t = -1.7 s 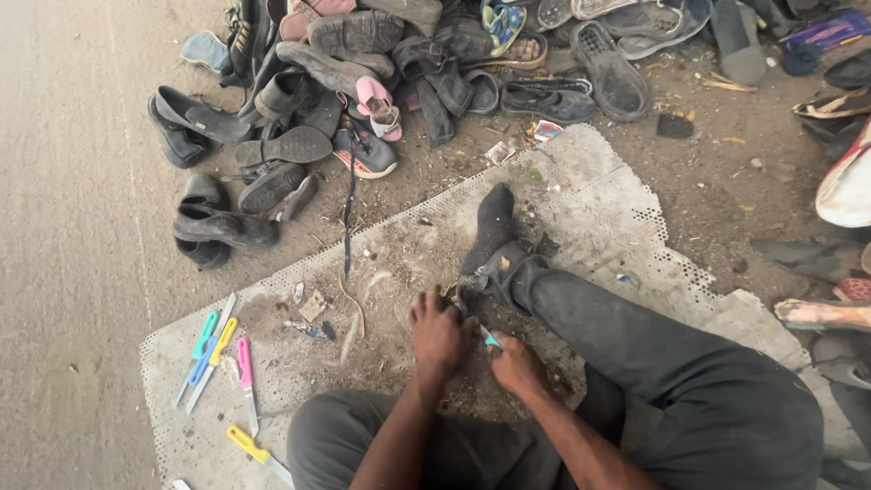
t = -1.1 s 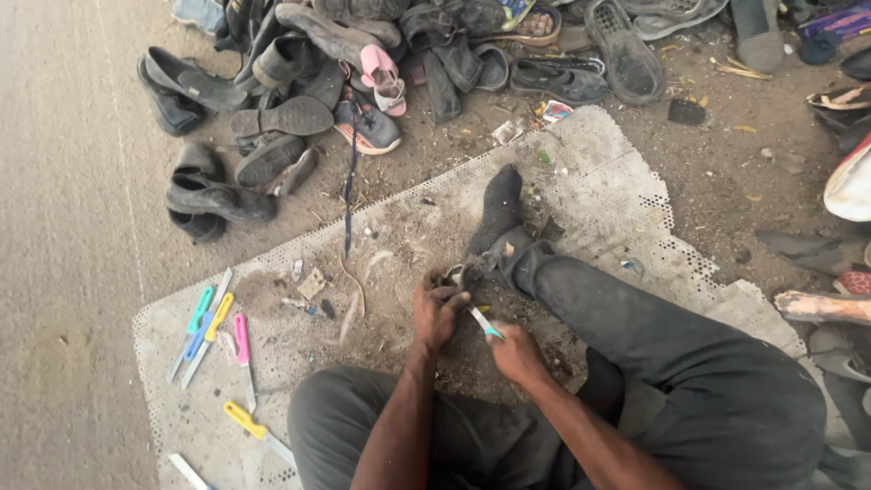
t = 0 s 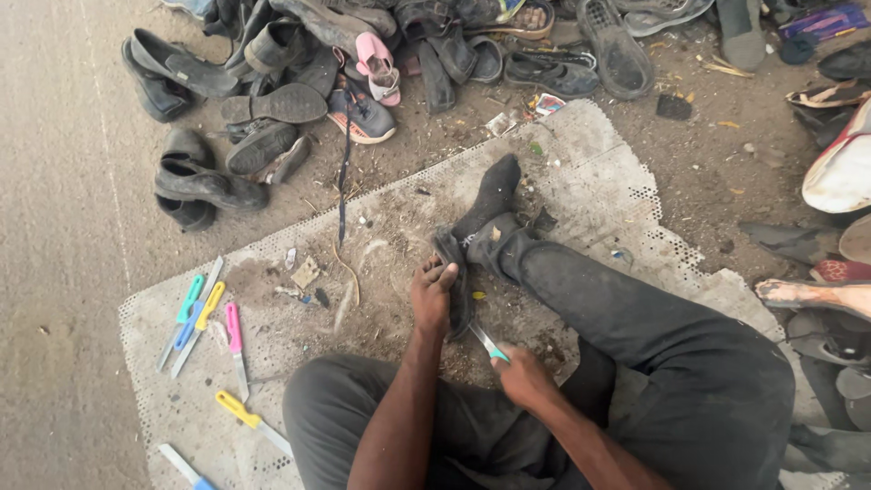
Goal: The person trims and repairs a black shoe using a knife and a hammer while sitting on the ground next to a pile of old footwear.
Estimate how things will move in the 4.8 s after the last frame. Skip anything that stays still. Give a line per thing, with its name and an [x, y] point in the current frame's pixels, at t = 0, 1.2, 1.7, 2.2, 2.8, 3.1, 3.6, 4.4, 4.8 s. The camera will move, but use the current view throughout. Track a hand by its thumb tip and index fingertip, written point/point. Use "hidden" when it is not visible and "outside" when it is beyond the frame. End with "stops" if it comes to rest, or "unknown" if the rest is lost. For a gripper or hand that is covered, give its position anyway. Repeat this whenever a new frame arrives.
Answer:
teal-handled knife: [491, 347] [457, 285] [476, 307] [475, 337] [511, 326] [509, 321] [507, 314] [495, 299] [516, 279]
small dark shoe with pale-edged sole: [453, 286] [448, 294] [455, 291] [455, 291] [469, 296] [469, 296] [466, 274] [492, 279] [463, 281]
small dark shoe upper: hidden [401, 272] [423, 268] [405, 274] [393, 281] [443, 271] [455, 264] hidden hidden
left hand: [454, 267]/[449, 260] [414, 286]/[400, 283] [434, 287]/[416, 279] [420, 290]/[405, 284] [411, 294]/[383, 290] [455, 293]/[427, 270] [491, 318]/[449, 271] [563, 288]/[552, 259] [463, 285]/[444, 290]
right hand: [493, 356]/[493, 350] [465, 292]/[458, 276] [480, 309]/[466, 288] [484, 340]/[472, 326] [519, 337]/[510, 319] [528, 345]/[516, 318] [518, 323]/[504, 311] [512, 313]/[513, 303] [505, 298]/[520, 306]

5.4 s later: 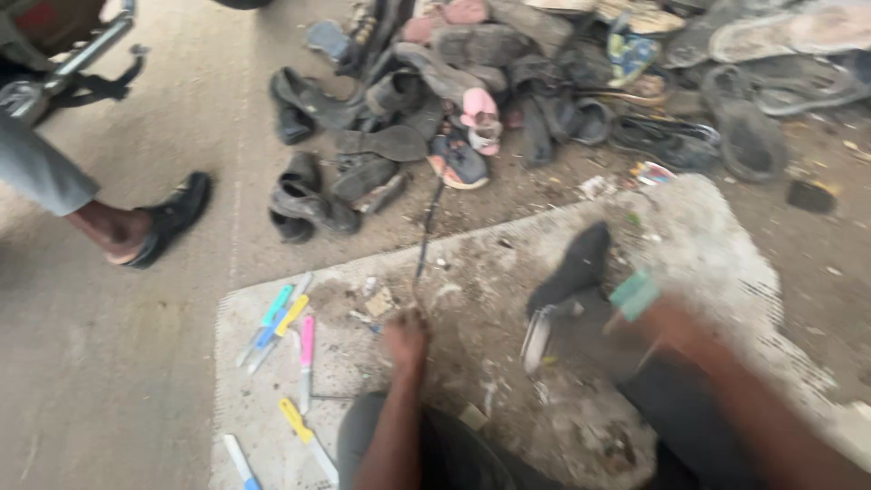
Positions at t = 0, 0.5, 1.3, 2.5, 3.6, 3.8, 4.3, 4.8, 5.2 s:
teal-handled knife: [631, 294] [504, 360] [497, 373] [593, 395] [552, 376] [541, 365] [522, 347] [530, 362] [522, 351]
black strap shoe: [294, 199] [294, 199] [303, 199] [481, 305] [480, 336] [481, 333] [486, 332] stops
small dusty shoe with treaded sole: [365, 180] [365, 180] [365, 180] [431, 260] [413, 254] stops
dusty grey strap shoe: [316, 210] [316, 210] [319, 204] [409, 183] stops
left hand: [419, 307]/[426, 318] [336, 258]/[306, 255] [310, 221]/[290, 227] [465, 351]/[450, 347] [507, 356]/[497, 337] [515, 359]/[501, 344] [511, 361]/[510, 352] [509, 346]/[509, 341] [508, 341]/[508, 332]
right hand: [606, 344]/[608, 338] [500, 342]/[510, 336] [494, 353]/[505, 354] [574, 396]/[577, 397] [554, 390]/[557, 373] [547, 379]/[548, 363] [532, 358]/[535, 353] [536, 372]/[539, 369] [531, 362]/[529, 369]

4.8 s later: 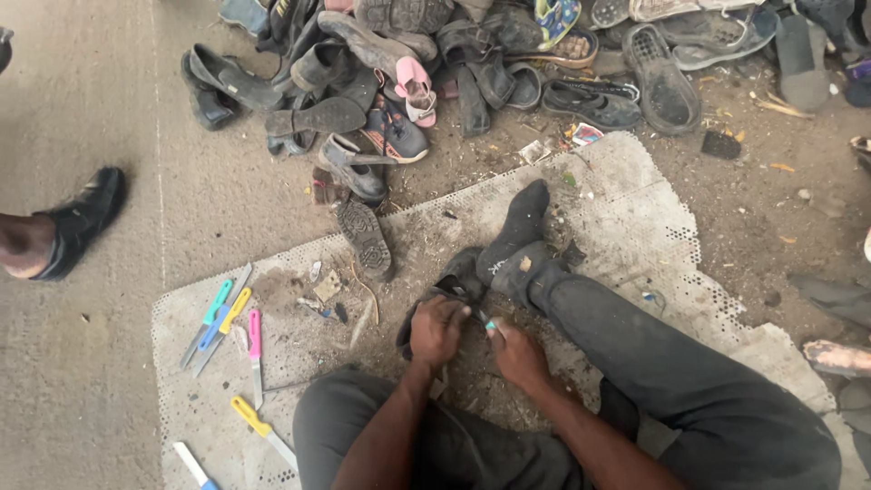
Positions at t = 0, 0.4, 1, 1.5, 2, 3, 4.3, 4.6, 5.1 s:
teal-handled knife: [487, 324] [480, 315] [479, 339] [471, 383] [503, 371] hidden [512, 363] [508, 364] [512, 381]
black strap shoe: [444, 297] [444, 294] [447, 293] [453, 293] [463, 302] [479, 318] [467, 282] [470, 283] [483, 290]
left hand: [465, 310]/[464, 306] [463, 306]/[462, 297] [463, 302]/[461, 296] [461, 296]/[460, 291] [461, 354]/[461, 345] [571, 334]/[577, 292] [492, 314]/[482, 320] [492, 311]/[487, 324] [489, 302]/[494, 306]
right hand: [494, 332]/[497, 330] [489, 324]/[488, 331] [478, 346]/[480, 346] [471, 392]/[473, 385] [514, 379]/[513, 379] [537, 351]/[542, 348] [514, 370]/[516, 365] [507, 368]/[509, 365] [513, 391]/[520, 375]

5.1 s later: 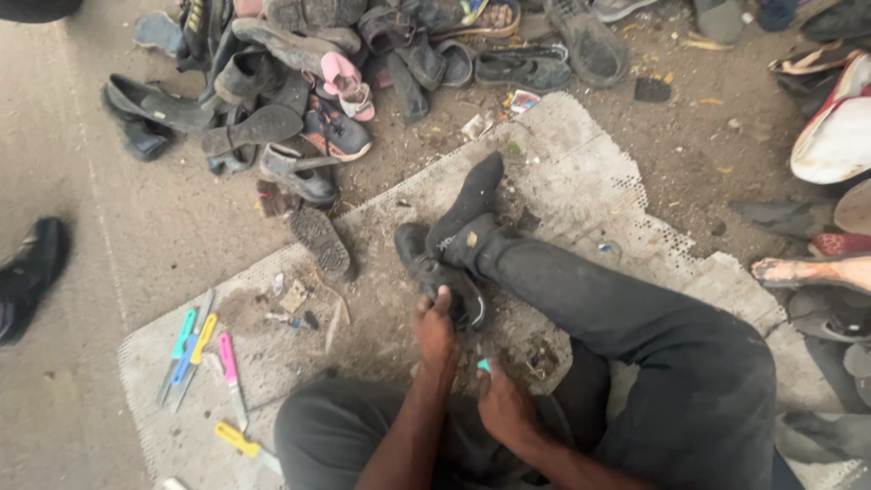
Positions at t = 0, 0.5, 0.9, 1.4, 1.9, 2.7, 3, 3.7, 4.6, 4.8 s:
teal-handled knife: [482, 361] [471, 347] [472, 330] [472, 298] [458, 325] [456, 319] [458, 324] [446, 342] [468, 317] [470, 363]
black strap shoe: [438, 276] [444, 277] [451, 279] [418, 318] [409, 316] [408, 311] [405, 305] [389, 302] [422, 284] [425, 286]
left hand: [446, 288]/[451, 291] [442, 277]/[447, 271] [452, 317]/[459, 308] [460, 296]/[453, 294] [435, 292]/[428, 290] [443, 320]/[434, 306] [435, 309]/[426, 298] [417, 307]/[403, 296] [455, 313]/[447, 303] [450, 309]/[445, 301]
right hand: [483, 370]/[490, 354] [470, 358]/[475, 344] [473, 345]/[474, 338] [471, 306]/[474, 299] [460, 340]/[464, 338] [457, 326]/[460, 319] [461, 334]/[463, 328] [450, 352]/[452, 349] [472, 324]/[473, 319] [473, 371]/[476, 365]

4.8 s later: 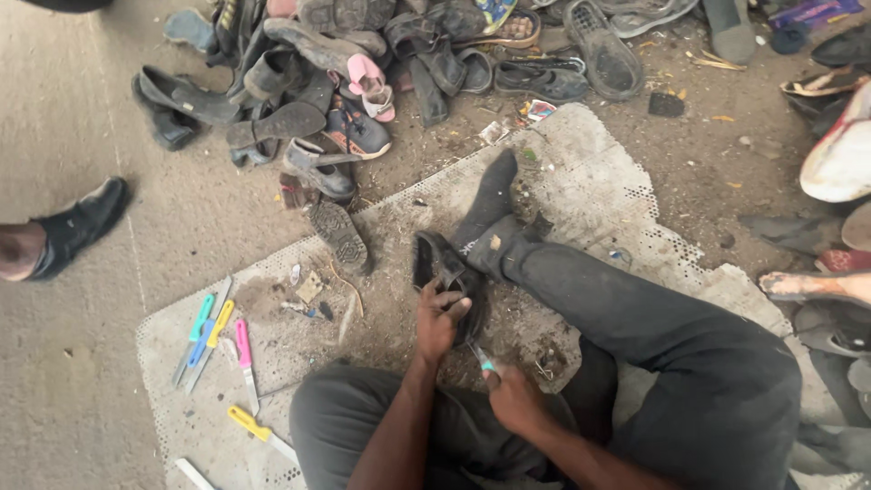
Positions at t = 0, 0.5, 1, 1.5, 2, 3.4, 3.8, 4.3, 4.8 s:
teal-handled knife: [485, 361] [461, 392] [488, 366] [461, 280] [461, 319] [506, 329] [514, 331] [507, 327] [516, 308]
black strap shoe: [446, 282] [458, 288] [461, 297] [449, 294] [451, 309] [458, 296] [474, 299] stops
black shoe upper: hidden hidden [434, 279] [438, 276] [430, 304] [441, 289] [407, 314] [426, 263] hidden
left hand: [469, 305]/[464, 298] [446, 296]/[452, 293] [454, 307]/[423, 301] [448, 299]/[435, 305] [433, 319]/[423, 324] [480, 338]/[458, 309] [413, 338]/[397, 316] [436, 304]/[410, 282] [466, 309]/[449, 315]
right hand: [488, 368]/[490, 363] [460, 406]/[465, 405] [501, 347]/[493, 343] [473, 295]/[465, 283] [480, 337]/[468, 323] [518, 341]/[507, 326] [522, 344]/[513, 327] [524, 350]/[520, 338] [515, 328]/[525, 332]

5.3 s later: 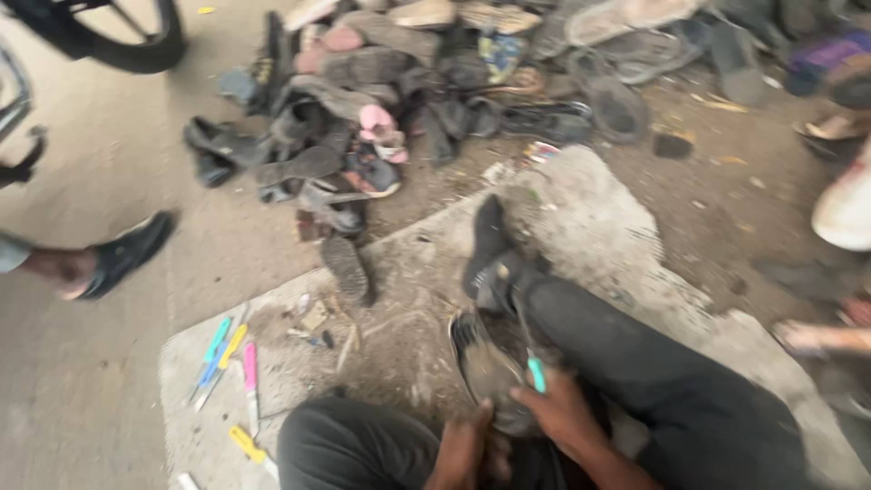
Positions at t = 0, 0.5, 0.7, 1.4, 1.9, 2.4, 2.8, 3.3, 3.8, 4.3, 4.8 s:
teal-handled knife: [533, 365] [623, 80] [497, 271] [513, 393] [481, 391] [475, 395] [449, 347] [452, 354] [448, 353] [449, 357] [454, 381]
small dusty shoe with treaded sole: [347, 269] [336, 263] [333, 265] [420, 330] [423, 328] [436, 338] [438, 331] stops
left hand: [471, 382]/[489, 402] [377, 290]/[331, 274] [364, 283]/[338, 273] [387, 331]/[370, 329] [408, 358]/[410, 353] [430, 356]/[429, 349] [426, 363]/[431, 353] [431, 359]/[436, 355] [431, 350]/[431, 342] [432, 350]/[429, 343] [440, 355]/[437, 348]
right hand: [517, 387]/[528, 386] [545, 113]/[556, 122] [482, 287]/[486, 293] [502, 401]/[514, 418] [488, 409]/[493, 406] [478, 413]/[485, 396] [457, 367]/[458, 363] [468, 381]/[466, 361] [462, 375]/[462, 359] [453, 370]/[455, 370] [449, 390]/[452, 390]

